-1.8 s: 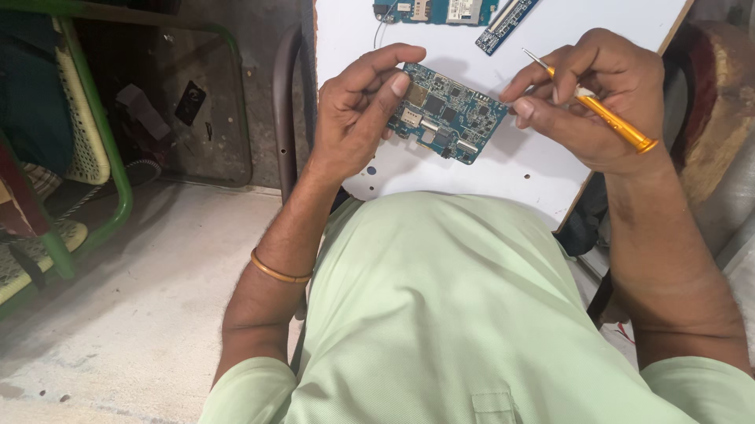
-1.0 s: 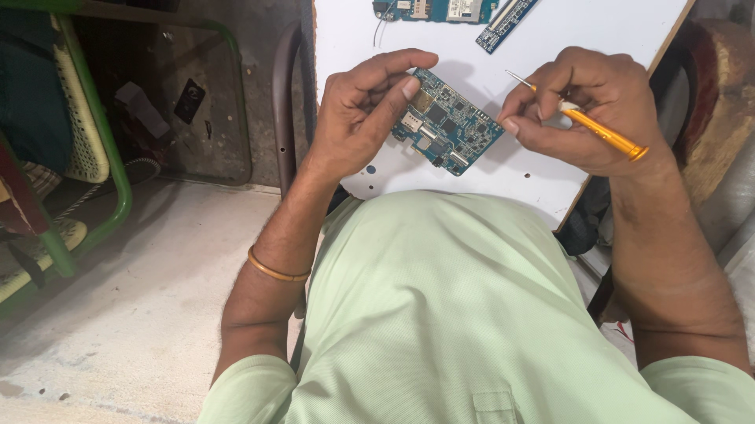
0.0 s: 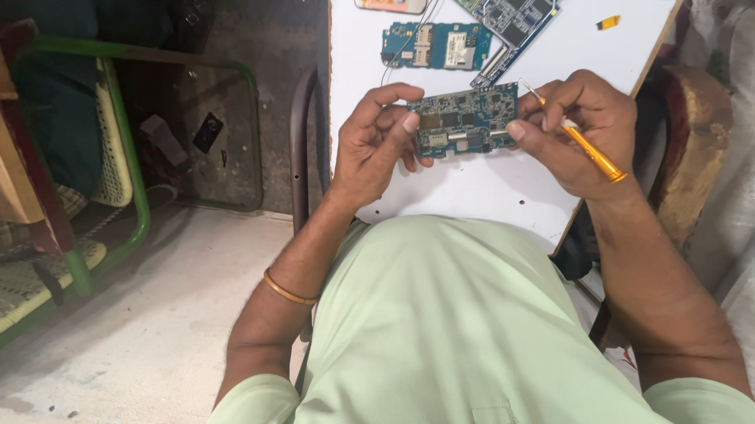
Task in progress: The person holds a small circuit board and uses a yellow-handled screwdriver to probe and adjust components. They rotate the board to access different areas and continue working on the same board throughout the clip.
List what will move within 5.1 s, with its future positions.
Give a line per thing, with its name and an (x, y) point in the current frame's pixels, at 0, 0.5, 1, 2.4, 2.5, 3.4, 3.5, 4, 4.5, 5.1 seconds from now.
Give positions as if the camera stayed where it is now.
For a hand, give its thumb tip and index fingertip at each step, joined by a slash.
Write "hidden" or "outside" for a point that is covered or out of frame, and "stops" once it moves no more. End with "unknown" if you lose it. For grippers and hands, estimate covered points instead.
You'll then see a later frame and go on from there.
small blue circuit board: (464, 120) (463, 124) (460, 124) (406, 120) (406, 120) (410, 126) (410, 127) (412, 135) (400, 128) (407, 130)
yellow-handled screwdriver: (577, 137) (575, 140) (566, 146) (484, 139) (488, 145) hidden hidden hidden hidden hidden
left hand: (411, 119)/(417, 93) (413, 117)/(428, 97) (421, 125)/(422, 100) (390, 98)/(399, 86) (390, 98)/(399, 86) (399, 109)/(406, 92) (400, 109)/(405, 91) (401, 117)/(408, 99) (386, 108)/(395, 93) (396, 114)/(403, 96)
right hand: (516, 127)/(548, 129) (516, 129)/(548, 127) (507, 135)/(539, 138) (487, 153)/(463, 122) (492, 152)/(461, 130) (466, 154)/(459, 146) (465, 154)/(457, 150) (462, 176)/(475, 197) (471, 159)/(459, 150) (455, 166)/(461, 150)

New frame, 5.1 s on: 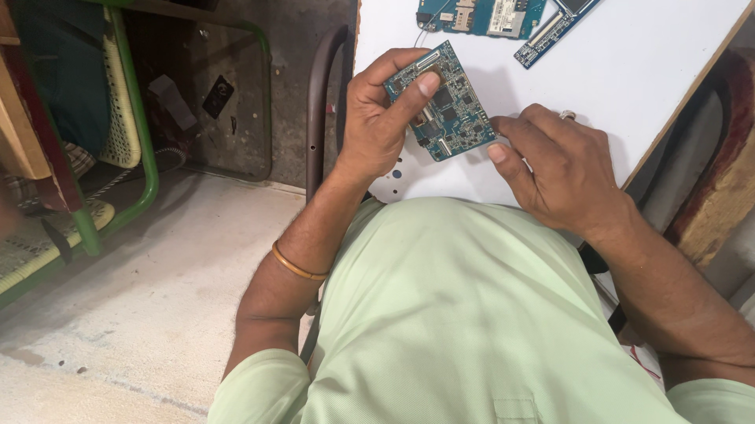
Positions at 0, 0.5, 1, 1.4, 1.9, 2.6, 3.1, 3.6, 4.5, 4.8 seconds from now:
small blue circuit board: (441, 102) (442, 114) (444, 112) (446, 103) (454, 111) (454, 114) (458, 104) (497, 121) (503, 125) (485, 108)
yellow-handled screwdriver: hidden hidden hidden (558, 136) (555, 140) (668, 104) (571, 141) (602, 121) (612, 118) (594, 126)
left hand: (431, 83)/(439, 65) (440, 98)/(445, 78) (436, 88)/(446, 79) (436, 84)/(438, 61) (456, 92)/(455, 74) (443, 86)/(452, 72) (440, 74)/(449, 61) (464, 98)/(457, 123) (471, 105)/(479, 123) (474, 105)/(468, 97)
right hand: (491, 145)/(498, 128) (494, 152)/(499, 159) (530, 138)/(518, 159) (518, 138)/(510, 125) (513, 143)/(514, 130) (622, 83)/(625, 94) (513, 141)/(516, 122) (564, 113)/(558, 113) (577, 108)/(566, 110) (548, 120)/(545, 111)

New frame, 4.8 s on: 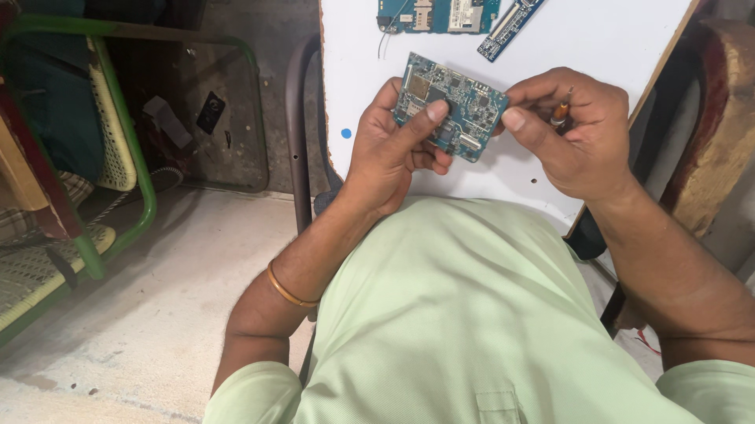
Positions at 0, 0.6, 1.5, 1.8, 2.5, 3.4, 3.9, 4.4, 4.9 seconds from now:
small blue circuit board: (451, 107) (464, 106) (466, 98) (478, 95) (491, 91) (471, 97) (460, 110) (471, 99) (475, 104)
yellow-handled screwdriver: (560, 115) (569, 100) (555, 114) (561, 108) (569, 106) (554, 117) (544, 123) (558, 110) (565, 109)
left hand: (438, 106)/(434, 97) (449, 133)/(458, 121) (443, 123)/(453, 121) (453, 146)/(456, 114) (430, 126)/(438, 136) (448, 135)/(427, 84) (446, 130)/(435, 104) (439, 120)/(436, 96) (411, 107)/(423, 72)
right hand: (514, 114)/(511, 104) (535, 88)/(526, 98) (505, 111)/(512, 81) (513, 105)/(524, 98) (523, 100)/(538, 92) (503, 114)/(519, 106) (493, 123)/(505, 113) (515, 103)/(518, 105) (522, 99)/(520, 95)

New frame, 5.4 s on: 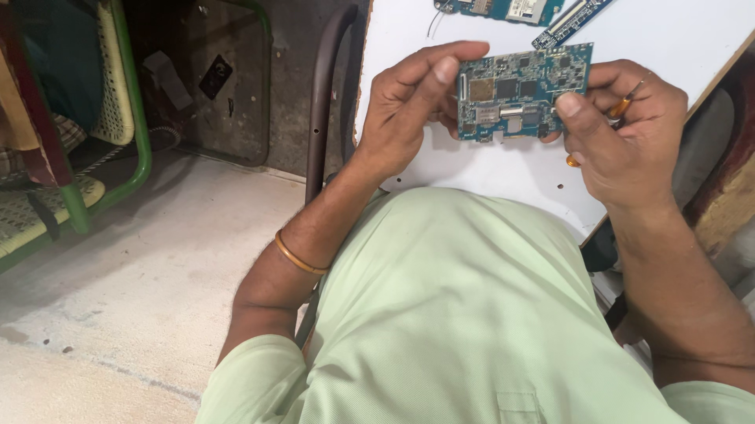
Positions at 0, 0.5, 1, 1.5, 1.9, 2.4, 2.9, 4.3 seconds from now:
small blue circuit board: (523, 93) (526, 87) (530, 81) (520, 84) (519, 83) (516, 89) (523, 85) (493, 89)
yellow-handled screwdriver: (612, 117) (613, 113) (622, 112) (619, 113) (627, 106) (626, 107) (621, 111) (585, 122)
left hand: (446, 77)/(478, 56) (493, 153)/(475, 50) (487, 145)/(472, 42) (482, 145)/(472, 42) (480, 141)/(467, 37) (476, 145)/(472, 39) (481, 140)/(469, 46) (473, 117)/(456, 55)
right hand: (567, 99)/(563, 92) (567, 87)/(578, 48) (574, 105)/(599, 32) (570, 98)/(589, 39) (599, 86)/(585, 43) (596, 100)/(583, 42) (597, 102)/(586, 48) (545, 117)/(541, 76)

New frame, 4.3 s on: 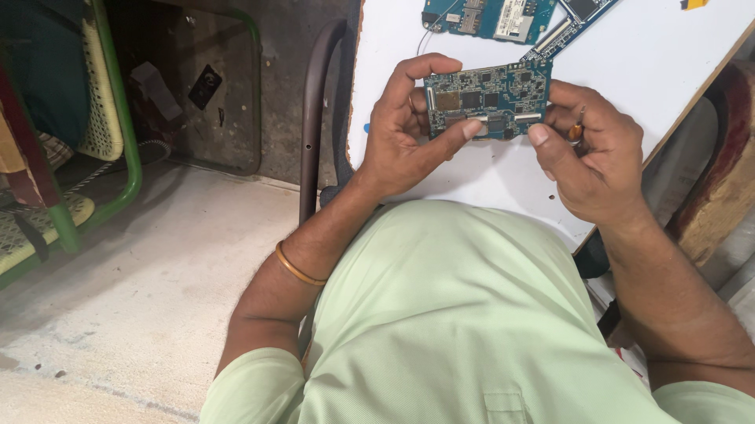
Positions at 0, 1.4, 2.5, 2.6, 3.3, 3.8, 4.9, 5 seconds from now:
small blue circuit board: (487, 102) (504, 100) (526, 112) (526, 113) (501, 109) (506, 118) (507, 110) (511, 109)
yellow-handled screwdriver: (576, 134) (591, 130) (597, 123) (597, 123) (608, 111) (596, 176) (613, 192) (592, 193)
left hand: (468, 129)/(451, 70) (442, 96)/(457, 69) (512, 192)/(483, 85) (510, 195)/(485, 88) (484, 174)/(483, 71) (488, 174)/(492, 80) (489, 148)/(491, 68) (491, 148)/(492, 70)
right hand: (538, 129)/(533, 91) (555, 122)/(552, 87) (574, 117)/(558, 77) (573, 116)/(558, 75) (573, 115)/(600, 46) (599, 168)/(627, 113) (590, 166)/(584, 154) (571, 167)/(575, 152)

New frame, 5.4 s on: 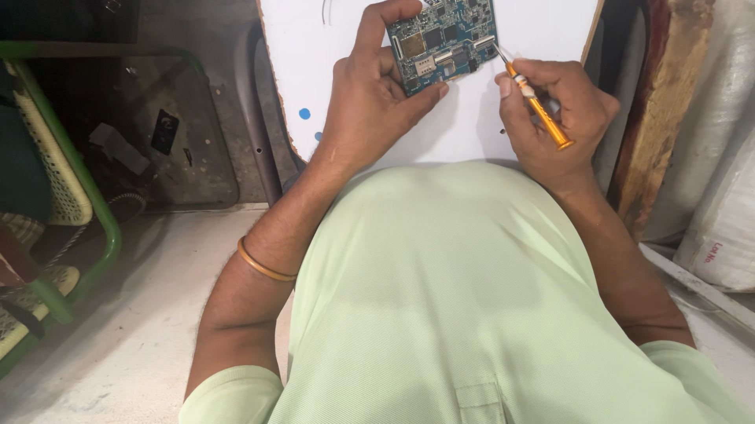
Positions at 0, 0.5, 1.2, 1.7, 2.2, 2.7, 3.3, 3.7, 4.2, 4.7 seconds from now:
yellow-handled screwdriver: (534, 101) (528, 104) (530, 96) (538, 99) (537, 95) (493, 110) (501, 102) stops
right hand: (507, 77)/(520, 68) (500, 79)/(510, 70) (507, 73)/(514, 60) (513, 71)/(520, 68) (513, 69)/(520, 62) (469, 95)/(477, 86) (476, 86)/(482, 77) stops

